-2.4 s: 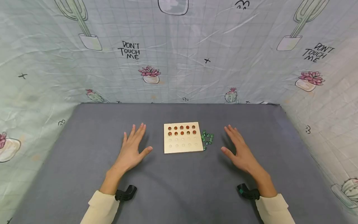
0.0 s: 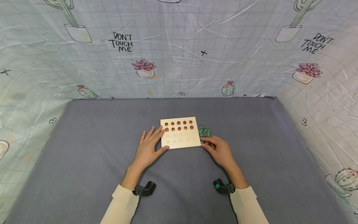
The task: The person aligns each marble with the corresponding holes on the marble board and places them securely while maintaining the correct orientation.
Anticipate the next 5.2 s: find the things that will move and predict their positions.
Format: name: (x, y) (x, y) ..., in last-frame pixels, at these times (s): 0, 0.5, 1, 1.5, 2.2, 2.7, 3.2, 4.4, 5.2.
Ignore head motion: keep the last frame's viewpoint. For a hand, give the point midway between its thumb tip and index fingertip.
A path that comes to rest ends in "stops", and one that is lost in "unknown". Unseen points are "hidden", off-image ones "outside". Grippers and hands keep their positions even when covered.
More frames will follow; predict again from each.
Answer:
green glass marble: (202, 142) (203, 143) (203, 143) (200, 140) (182, 135) (176, 135) (170, 136) (167, 135) (167, 135)
right hand: (200, 144) (201, 145) (201, 144) (198, 140) (180, 136) (174, 135) (168, 136) (165, 136) (165, 136)

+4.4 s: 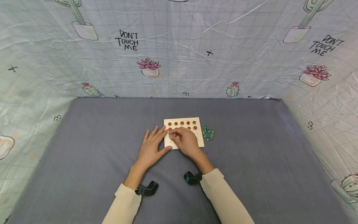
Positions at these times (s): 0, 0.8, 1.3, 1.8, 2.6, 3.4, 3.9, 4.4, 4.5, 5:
right hand: (169, 136) (169, 136) (185, 130) (215, 130) (214, 134) (211, 135) (209, 135) (209, 134) (210, 135) (208, 138)

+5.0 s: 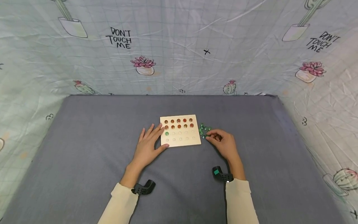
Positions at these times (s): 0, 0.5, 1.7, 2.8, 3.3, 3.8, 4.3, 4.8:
green glass marble: (208, 136) (207, 135) (205, 131) (177, 130) (174, 131) stops
right hand: (206, 137) (205, 137) (203, 131) (174, 130) (172, 132) stops

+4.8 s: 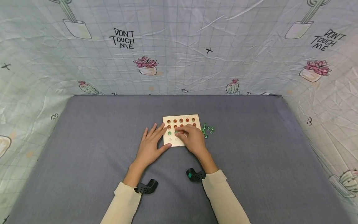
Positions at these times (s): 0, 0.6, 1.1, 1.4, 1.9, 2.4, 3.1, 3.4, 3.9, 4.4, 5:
right hand: (175, 132) (174, 132) (191, 127) (213, 125) (213, 129) (211, 133) stops

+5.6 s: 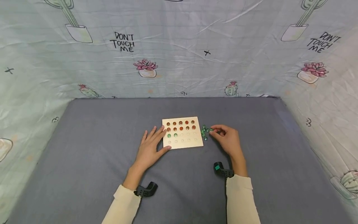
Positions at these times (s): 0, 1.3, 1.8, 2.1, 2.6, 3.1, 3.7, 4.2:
green glass marble: (211, 130) (195, 129) (190, 129) (187, 131) (184, 133) stops
right hand: (210, 131) (193, 130) (189, 130) (185, 131) (182, 133) stops

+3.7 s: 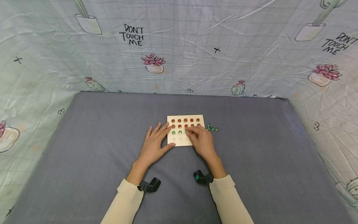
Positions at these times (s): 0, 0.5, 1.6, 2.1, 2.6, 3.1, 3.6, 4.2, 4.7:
right hand: (185, 131) (185, 132) (206, 125) (212, 130) (210, 136) stops

